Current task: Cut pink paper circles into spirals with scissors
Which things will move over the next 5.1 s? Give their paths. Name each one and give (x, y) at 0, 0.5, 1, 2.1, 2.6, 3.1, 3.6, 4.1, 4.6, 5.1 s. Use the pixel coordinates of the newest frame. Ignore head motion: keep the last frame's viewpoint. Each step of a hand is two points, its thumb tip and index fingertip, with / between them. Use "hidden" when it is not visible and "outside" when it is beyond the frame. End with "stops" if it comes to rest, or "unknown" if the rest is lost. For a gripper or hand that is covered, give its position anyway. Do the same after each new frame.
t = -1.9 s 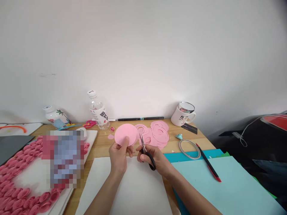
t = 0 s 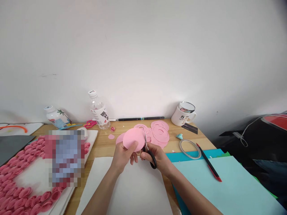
left hand: (139, 144)/(138, 153) (139, 143)/(138, 153) (140, 144)/(134, 157) (138, 141)/(138, 152) (140, 143)/(139, 155) (139, 142)/(139, 155) (138, 143)/(139, 156) (139, 143)/(139, 158) (139, 144)/(138, 159) (138, 143)/(135, 158)
right hand: (142, 154)/(143, 155) (140, 156)/(139, 155) (140, 157)/(142, 157) (138, 163)/(139, 155) (140, 158)/(141, 156) (141, 159)/(140, 156) (140, 158)/(140, 155) (140, 161)/(142, 156) (140, 158)/(140, 156) (139, 159)/(139, 156)

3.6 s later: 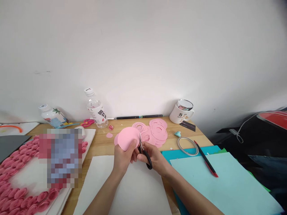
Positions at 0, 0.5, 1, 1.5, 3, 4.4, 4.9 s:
left hand: (136, 141)/(137, 155) (137, 142)/(137, 157) (137, 142)/(136, 157) (136, 142)/(134, 156) (136, 142)/(131, 149) (137, 143)/(130, 153) (136, 140)/(131, 152)

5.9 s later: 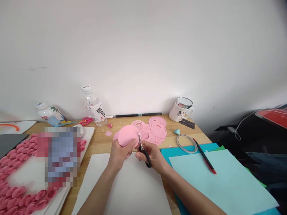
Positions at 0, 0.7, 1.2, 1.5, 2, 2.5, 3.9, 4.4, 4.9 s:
left hand: (136, 140)/(130, 148) (135, 139)/(131, 150) (137, 141)/(131, 151) (136, 141)/(129, 151) (135, 138)/(133, 150) (136, 141)/(129, 154) (137, 141)/(130, 155) (137, 141)/(130, 152) (136, 140)/(128, 153)

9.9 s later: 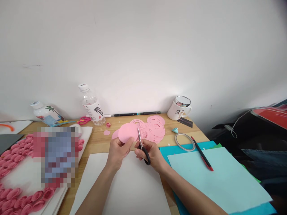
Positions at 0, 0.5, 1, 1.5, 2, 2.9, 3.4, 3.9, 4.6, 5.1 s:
left hand: (134, 138)/(125, 149) (135, 139)/(129, 151) (135, 139)/(130, 150) (133, 137)/(125, 149) (135, 140)/(129, 152) (133, 137)/(125, 151) (135, 141)/(130, 152) stops
right hand: (134, 150)/(136, 149) (133, 156)/(135, 149) (132, 157)/(135, 149) (132, 155)/(135, 151) (133, 157)/(136, 149) (132, 155)/(135, 150) (134, 158)/(136, 146) stops

